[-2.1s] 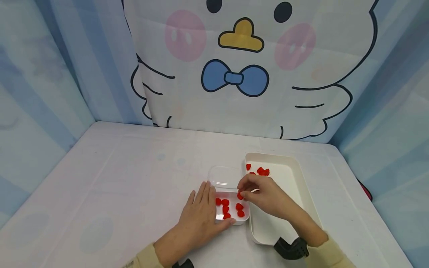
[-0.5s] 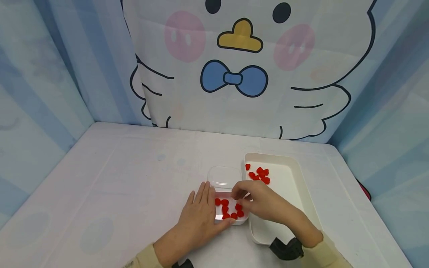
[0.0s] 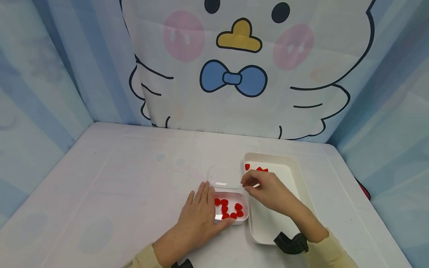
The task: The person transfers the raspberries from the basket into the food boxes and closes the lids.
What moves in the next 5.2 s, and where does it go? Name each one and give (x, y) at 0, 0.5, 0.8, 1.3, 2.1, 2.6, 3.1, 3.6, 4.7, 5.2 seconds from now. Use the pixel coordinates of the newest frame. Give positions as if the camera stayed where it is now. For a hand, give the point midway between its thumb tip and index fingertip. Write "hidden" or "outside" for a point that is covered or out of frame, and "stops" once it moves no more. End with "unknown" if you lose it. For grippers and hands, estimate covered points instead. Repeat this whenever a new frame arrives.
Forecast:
thin wooden toothpick: (249, 186) (260, 179) (268, 178) (275, 172) (274, 174) stops
right hand: (245, 186) (254, 178) (260, 175) (268, 172) (268, 175) (266, 175) stops

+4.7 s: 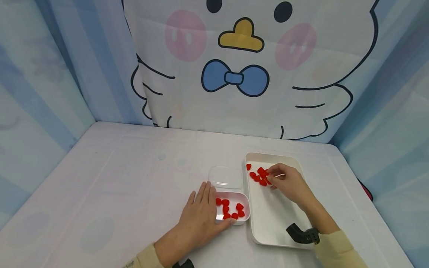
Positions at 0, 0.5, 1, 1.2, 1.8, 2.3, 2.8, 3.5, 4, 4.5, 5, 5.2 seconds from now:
small red raspberry: (268, 181) (265, 182) (260, 184) (258, 184) (248, 188) (242, 193) (239, 196) (234, 203) (233, 208) stops
thin wooden toothpick: (277, 176) (274, 176) (269, 178) (266, 178) (257, 184) (251, 189) (248, 193) (241, 200) (245, 194) (253, 183) (265, 176) (269, 175)
right hand: (267, 174) (264, 174) (260, 176) (258, 178) (249, 183) (243, 188) (237, 192) (232, 199) (236, 193) (247, 183) (258, 174) (261, 173)

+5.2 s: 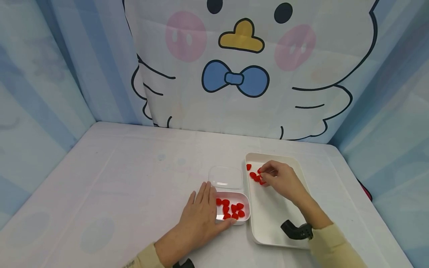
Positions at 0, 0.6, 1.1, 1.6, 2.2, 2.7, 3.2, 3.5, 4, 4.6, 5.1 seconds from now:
small red raspberry: (267, 172) (267, 172) (267, 172) (267, 173) (267, 173) (267, 173) (269, 172) (267, 172) (261, 173) (247, 180) (239, 187)
thin wooden toothpick: (269, 175) (279, 171) (277, 170) (274, 169) (273, 168) (275, 168) (277, 169) (276, 169) (270, 168) (255, 175) (247, 183)
right hand: (262, 173) (271, 169) (270, 168) (268, 168) (267, 168) (267, 168) (269, 167) (268, 167) (261, 169) (249, 176) (239, 184)

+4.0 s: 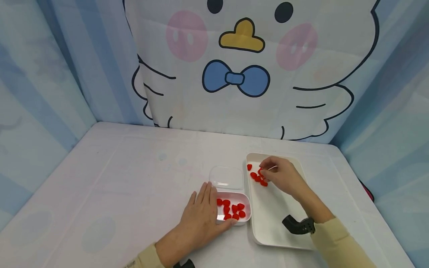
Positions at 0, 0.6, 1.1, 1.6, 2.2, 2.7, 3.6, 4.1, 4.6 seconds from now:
small red raspberry: (261, 173) (248, 180) (239, 187) (231, 195) (225, 207) (218, 217) stops
thin wooden toothpick: (271, 168) (256, 175) (248, 184) (240, 190) (232, 202) (232, 204) (247, 188) (259, 177) (269, 175)
right hand: (261, 169) (249, 176) (240, 184) (232, 192) (225, 204) (226, 207) (239, 189) (250, 177) (260, 172)

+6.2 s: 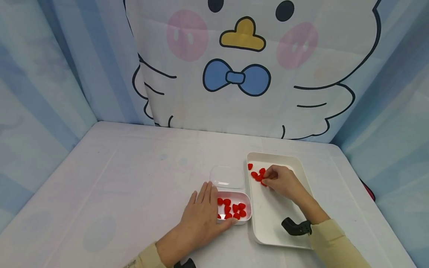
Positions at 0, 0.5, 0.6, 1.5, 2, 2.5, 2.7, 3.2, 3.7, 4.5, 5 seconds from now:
small red raspberry: (264, 182) (264, 182) (264, 182) (264, 182) (262, 181) (258, 181) (256, 181) (250, 184) (244, 188) (234, 198) (230, 204)
thin wooden toothpick: (269, 176) (269, 176) (269, 176) (272, 176) (271, 176) (268, 176) (265, 177) (260, 181) (255, 185) (245, 194) (238, 197)
right hand: (264, 179) (264, 180) (264, 180) (265, 178) (262, 177) (259, 177) (257, 177) (252, 181) (246, 186) (236, 195) (230, 199)

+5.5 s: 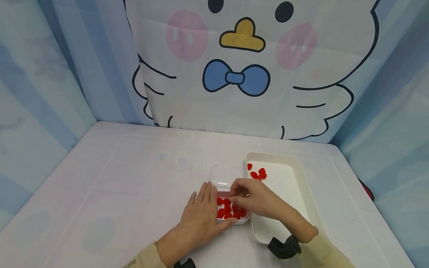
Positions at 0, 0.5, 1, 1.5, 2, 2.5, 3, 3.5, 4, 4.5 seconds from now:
thin wooden toothpick: (240, 197) (250, 187) (256, 179) (265, 173) (273, 171) (276, 170) (276, 171) (271, 171) stops
right hand: (232, 198) (242, 187) (249, 179) (258, 173) (264, 170) (267, 170) (267, 171) (265, 172) stops

